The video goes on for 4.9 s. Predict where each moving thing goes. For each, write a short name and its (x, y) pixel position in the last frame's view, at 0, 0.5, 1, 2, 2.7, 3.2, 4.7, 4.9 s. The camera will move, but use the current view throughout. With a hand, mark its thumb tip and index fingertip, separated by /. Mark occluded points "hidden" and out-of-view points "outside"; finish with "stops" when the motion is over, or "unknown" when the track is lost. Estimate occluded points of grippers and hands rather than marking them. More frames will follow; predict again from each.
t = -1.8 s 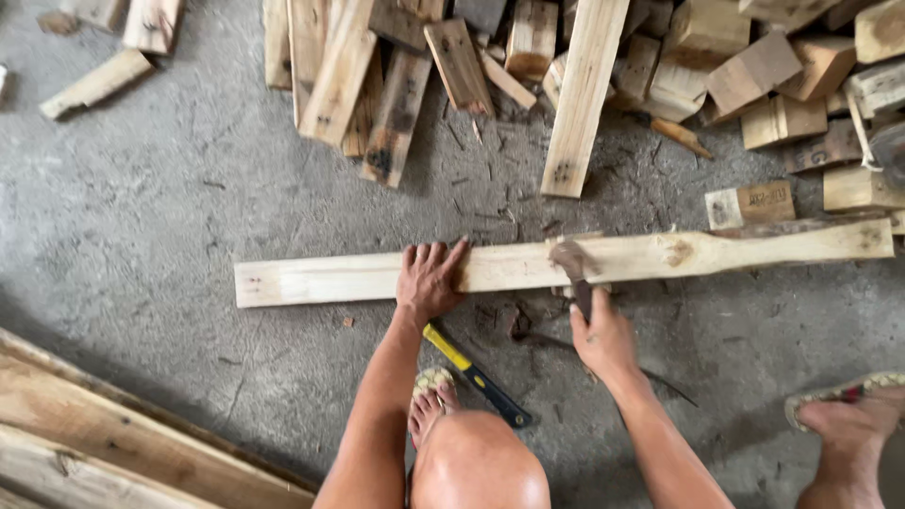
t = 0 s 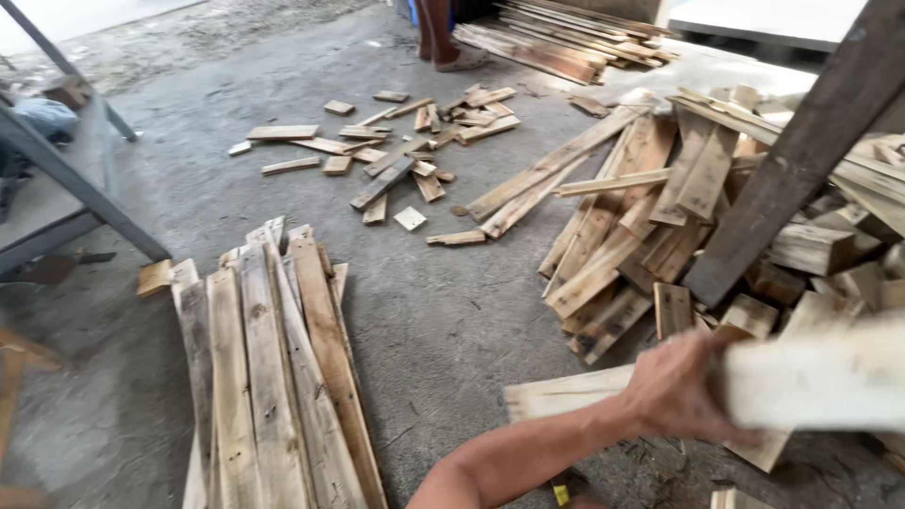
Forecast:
long pale wooden plank: (792, 382) (539, 311) (525, 399) (508, 374) (503, 355) stops
left hand: (749, 443)/(737, 352) (576, 316)/(533, 319) (539, 395)/(513, 402) (527, 380)/(486, 371) (615, 493)/(663, 452) (619, 499)/(666, 458) (626, 498)/(670, 456) (627, 494)/(671, 456)

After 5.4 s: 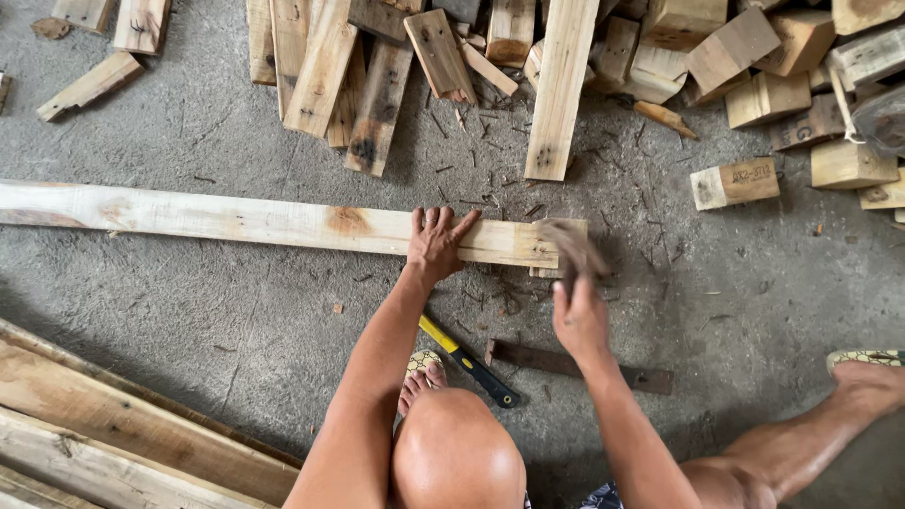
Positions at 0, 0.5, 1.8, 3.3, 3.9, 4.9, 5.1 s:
long pale wooden plank: (269, 221) (274, 221) (286, 218) (307, 217) (316, 217) (323, 221) (325, 220)
rusty claw hammer: (574, 271) (573, 275) (595, 390) (723, 329) stops
flat rusty pry bar: (580, 366) (580, 366) (580, 366) (555, 383) (581, 328) (668, 198) (519, 208)
left hand: (461, 266)/(481, 206) (464, 264)/(482, 203) (499, 251)/(477, 226) (448, 284)/(444, 214) (443, 282)/(445, 212) (429, 270)/(445, 212) (430, 271)/(441, 215)
right hand: (561, 284)/(577, 266) (565, 295)/(582, 284) (576, 392)/(588, 363) (557, 417)/(561, 379) (573, 319)/(581, 293) (652, 178)/(660, 168) (517, 201)/(534, 180)

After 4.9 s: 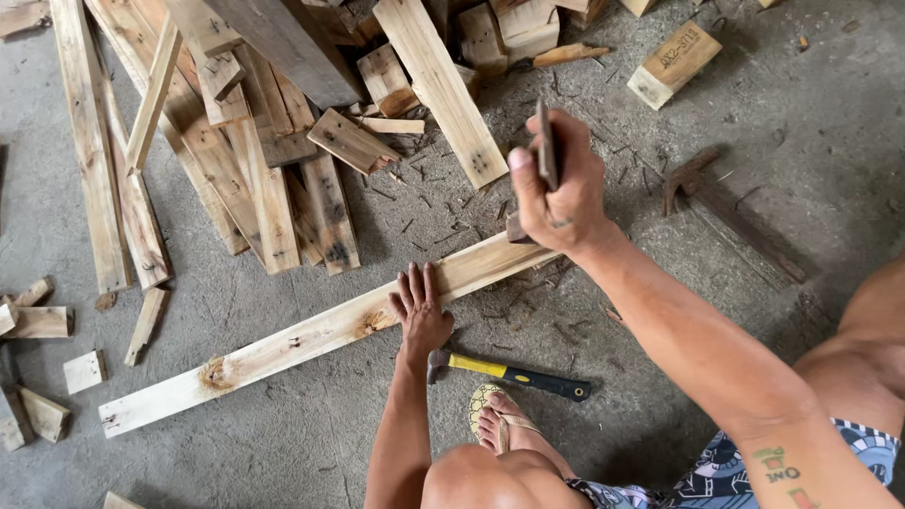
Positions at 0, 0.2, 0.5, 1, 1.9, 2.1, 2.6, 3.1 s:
flat rusty pry bar: (542, 163) (432, 248) (534, 151) (443, 204) (549, 209) (555, 209) (555, 190) (424, 327)
left hand: (443, 315)/(425, 260) (445, 315)/(424, 264) (448, 317)/(426, 264) (445, 316)/(426, 265) (445, 317)/(424, 264) (443, 317)/(424, 263) (446, 316)/(424, 260) (444, 294)/(425, 261)
right hand: (515, 157)/(520, 142) (430, 241)/(426, 219) (506, 134)/(511, 119) (372, 186)/(351, 151) (562, 154)/(559, 131) (594, 146)/(590, 122) (547, 157)/(544, 125) (340, 376)/(318, 371)

